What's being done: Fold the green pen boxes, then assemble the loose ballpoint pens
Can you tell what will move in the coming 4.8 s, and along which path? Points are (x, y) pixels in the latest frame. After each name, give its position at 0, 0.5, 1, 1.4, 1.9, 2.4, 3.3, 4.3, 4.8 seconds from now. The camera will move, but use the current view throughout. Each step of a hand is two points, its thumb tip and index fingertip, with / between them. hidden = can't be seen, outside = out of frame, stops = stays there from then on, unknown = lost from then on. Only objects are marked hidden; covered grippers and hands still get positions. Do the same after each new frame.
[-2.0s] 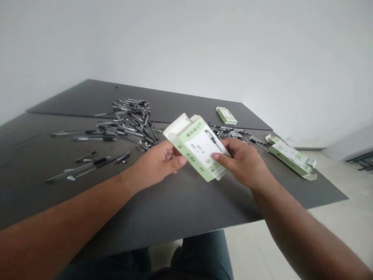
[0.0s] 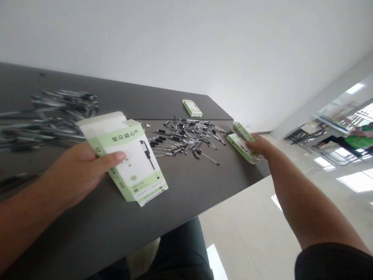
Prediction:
green and white pen box: (128, 159) (132, 167) (137, 176) (134, 183) (135, 159) (128, 154) (134, 139) (134, 144) (123, 154)
stack of open green pen boxes: (243, 143) (240, 142) (188, 110) (132, 105) (107, 101) stops
right hand: (246, 143)/(246, 139) (239, 152)/(244, 137) (195, 129)/(196, 104) (145, 117)/(138, 96) (139, 113)/(139, 107) (128, 155)/(138, 160) (139, 143)/(138, 133) (142, 148)/(146, 124) (131, 161)/(135, 128)

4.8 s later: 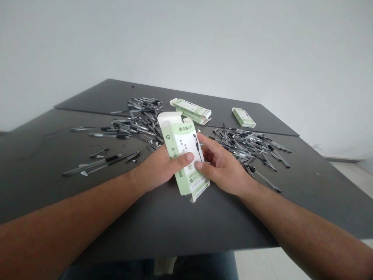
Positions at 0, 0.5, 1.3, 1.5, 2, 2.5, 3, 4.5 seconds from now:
green and white pen box: (185, 156) (188, 158) (188, 153) (192, 152) (192, 178) (196, 177) (190, 146) (197, 144)
left hand: (200, 154)/(199, 145) (206, 161)/(187, 134) (198, 147)/(192, 141) (198, 148)/(192, 147) (198, 155)/(197, 153) (201, 171)/(202, 168) (191, 144)/(190, 143) (186, 152)/(182, 127)
right hand: (191, 165)/(194, 133) (190, 205)/(172, 158) (189, 168)/(187, 163) (193, 160)/(188, 157) (195, 163)/(192, 159) (203, 144)/(205, 151) (190, 167)/(187, 164) (201, 150)/(196, 135)

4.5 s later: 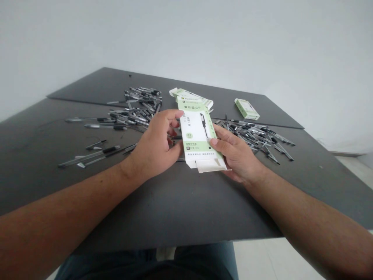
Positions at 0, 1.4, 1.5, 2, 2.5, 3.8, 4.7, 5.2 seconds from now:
green and white pen box: (199, 135) (189, 161) (189, 159) (176, 145) (177, 144) (176, 143) stops
left hand: (188, 143)/(183, 116) (194, 165)/(209, 146) (194, 165)/(206, 144) (185, 151)/(191, 128) (185, 152)/(192, 126) (184, 151)/(192, 126) (182, 149)/(190, 123) (181, 149)/(190, 122)
right hand: (204, 140)/(197, 126) (224, 148)/(190, 133) (229, 145)/(193, 130) (205, 148)/(208, 134) (212, 145)/(205, 137) (210, 148)/(200, 139) (205, 155)/(206, 150) (199, 163)/(198, 159)

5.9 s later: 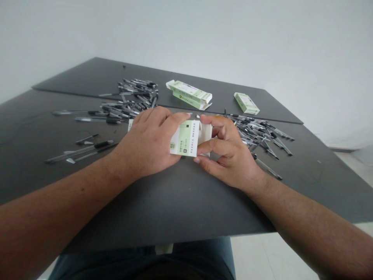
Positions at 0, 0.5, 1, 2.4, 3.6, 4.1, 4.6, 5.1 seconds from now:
green and white pen box: (171, 136) (171, 136) (172, 138) (175, 142) (176, 144) stops
left hand: (178, 144)/(186, 117) (176, 145)/(187, 117) (177, 145)/(187, 120) (180, 148)/(190, 129) (184, 150)/(194, 130) (184, 154)/(197, 130) (183, 155)/(197, 134) (183, 157)/(196, 133)
right hand: (196, 157)/(194, 157) (208, 150)/(211, 116) (205, 136)/(204, 125) (194, 152)/(190, 129) (204, 144)/(204, 134) (203, 151)/(203, 136) (200, 151)/(199, 135) (196, 161)/(199, 134)

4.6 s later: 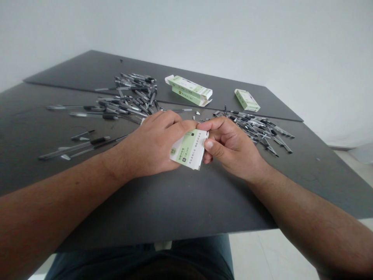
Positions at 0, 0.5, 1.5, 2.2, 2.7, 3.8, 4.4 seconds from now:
left hand: (183, 152)/(197, 130) (182, 153)/(196, 129) (185, 155)/(196, 127) (187, 157)/(196, 129) (186, 154)/(198, 130) (193, 162)/(199, 129) (186, 157)/(199, 132)
right hand: (200, 147)/(199, 131) (196, 157)/(199, 129) (188, 178)/(197, 129) (189, 181)/(197, 130) unknown

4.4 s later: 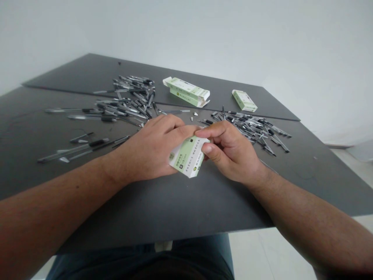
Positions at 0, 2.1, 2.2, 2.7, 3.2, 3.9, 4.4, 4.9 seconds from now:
green and white pen box: (177, 149) (184, 102) (180, 108) (187, 125) (186, 135) (189, 127) (181, 120) (179, 121)
left hand: (185, 157)/(196, 133) (181, 121)/(171, 89) (181, 114)/(179, 102) (193, 121)/(185, 122) (188, 118)/(184, 119) (180, 108)/(178, 107) (175, 104)/(170, 102) (183, 109)/(176, 97)
right hand: (197, 154)/(194, 137) (198, 129)/(206, 118) (192, 138)/(201, 121) (194, 134)/(195, 123) (193, 138)/(187, 134) (211, 140)/(180, 137) unknown

